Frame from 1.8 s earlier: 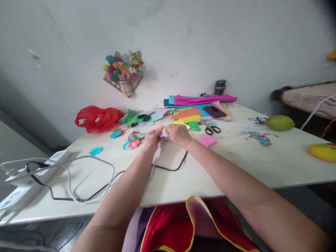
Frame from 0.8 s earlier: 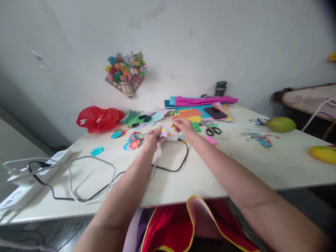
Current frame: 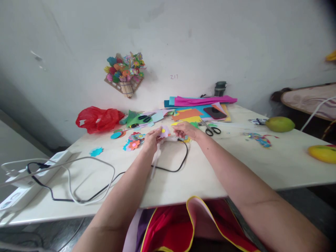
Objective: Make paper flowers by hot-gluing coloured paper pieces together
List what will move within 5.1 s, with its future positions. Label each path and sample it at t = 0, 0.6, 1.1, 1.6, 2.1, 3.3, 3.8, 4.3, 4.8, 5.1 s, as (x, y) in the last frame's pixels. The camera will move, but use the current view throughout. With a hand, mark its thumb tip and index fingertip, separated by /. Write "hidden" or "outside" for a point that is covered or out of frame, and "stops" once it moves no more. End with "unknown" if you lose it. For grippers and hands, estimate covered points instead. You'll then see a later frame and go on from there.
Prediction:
lilac paper flower with yellow centre: (164, 132) (168, 130) (170, 129) (170, 128) (171, 127) (171, 127) (170, 128) (168, 130) (165, 131) (165, 131)
left hand: (161, 128)/(161, 130) (160, 128)/(158, 129) (166, 129)/(161, 133) (166, 128)/(166, 132) (169, 132)/(164, 135) (169, 129)/(168, 137) (163, 126)/(168, 130) (165, 129)/(170, 133) (164, 129)/(166, 134) (165, 129)/(166, 131)
right hand: (172, 129)/(175, 133) (169, 128)/(172, 131) (172, 127)/(175, 129) (174, 126)/(175, 128) (174, 126)/(176, 128) (175, 125)/(176, 128) (172, 127)/(174, 129) (167, 129)/(163, 129) (164, 131)/(160, 133) (165, 130)/(162, 133)

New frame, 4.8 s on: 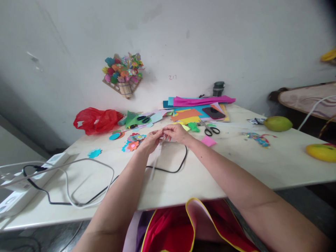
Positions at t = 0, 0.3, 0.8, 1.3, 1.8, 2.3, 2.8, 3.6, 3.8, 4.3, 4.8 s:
left hand: (163, 130)/(165, 134) (164, 130)/(165, 132) (161, 128)/(163, 130) (157, 128)/(157, 130) (159, 128)/(157, 130) (162, 132)/(160, 130) (167, 136)/(160, 131) (167, 133)/(164, 137) (167, 133)/(164, 136) (165, 131)/(163, 137) (164, 134)/(163, 138)
right hand: (163, 132)/(159, 134) (164, 131)/(161, 134) (164, 129)/(163, 131) (167, 126)/(166, 127) (164, 137)/(174, 143) (168, 129)/(174, 132) (168, 129)/(171, 131) (167, 130)/(171, 133) (167, 130)/(170, 133) (166, 132)/(170, 134) (168, 130)/(170, 132)

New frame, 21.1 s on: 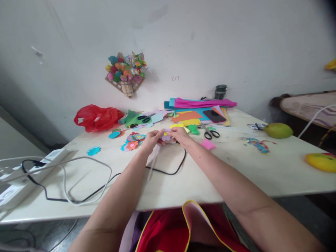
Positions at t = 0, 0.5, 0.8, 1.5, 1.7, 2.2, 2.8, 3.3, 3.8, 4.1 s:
lilac paper flower with yellow centre: (166, 135) (166, 135) (167, 135) (167, 135) (166, 135) (166, 135) (151, 126) (133, 137) stops
left hand: (164, 130)/(162, 137) (164, 131)/(162, 136) (165, 132)/(163, 137) (164, 131)/(162, 137) (164, 130)/(161, 136) (164, 130)/(162, 136) (148, 124)/(147, 130) (134, 134)/(134, 138) (146, 128)/(146, 131) (160, 133)/(157, 136)
right hand: (164, 131)/(170, 134) (166, 130)/(168, 134) (165, 130)/(170, 134) (165, 131)/(169, 134) (164, 134)/(169, 136) (164, 131)/(169, 135) (173, 125)/(174, 127) (175, 125)/(177, 130) (178, 122)/(181, 125) (177, 125)/(180, 126)

